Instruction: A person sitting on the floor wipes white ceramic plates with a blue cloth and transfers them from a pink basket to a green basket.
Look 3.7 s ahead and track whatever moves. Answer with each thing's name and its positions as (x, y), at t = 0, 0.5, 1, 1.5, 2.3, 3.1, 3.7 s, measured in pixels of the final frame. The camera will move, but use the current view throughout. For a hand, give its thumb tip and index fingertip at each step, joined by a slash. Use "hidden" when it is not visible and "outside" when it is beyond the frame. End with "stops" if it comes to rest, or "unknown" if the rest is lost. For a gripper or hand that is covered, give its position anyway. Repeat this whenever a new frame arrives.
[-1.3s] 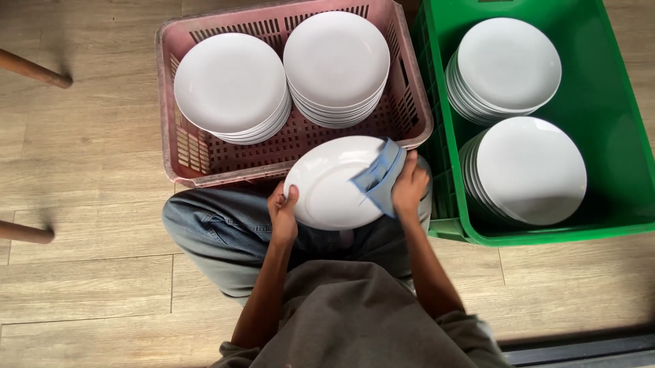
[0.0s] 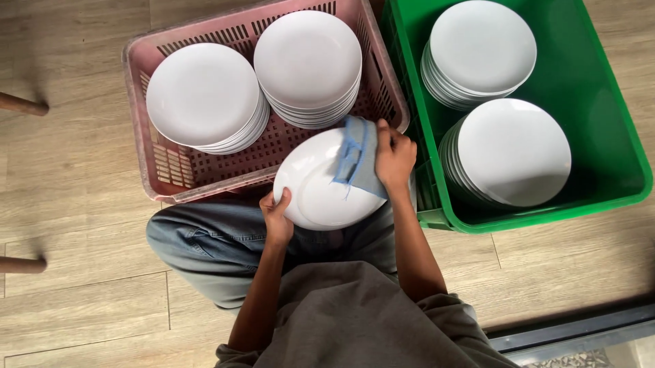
white ceramic plate: (331, 180) (329, 187) (309, 153) (331, 203) (305, 205) (267, 200) (264, 206)
blue-grey cloth: (360, 156) (369, 169) (312, 211) (315, 163) (331, 202) (580, 116) (409, 128)
left hand: (292, 181)/(293, 190) (280, 212)/(285, 207) (244, 210)/(271, 176) (261, 243)/(295, 207) (244, 262)/(272, 217) (215, 259)/(239, 218) (218, 254)/(235, 227)
right hand: (383, 121)/(384, 154) (392, 159)/(387, 149) (294, 267)/(309, 202) (281, 192)/(292, 131) (356, 166)/(359, 143) (579, 87)/(592, 78) (378, 179)/(387, 167)

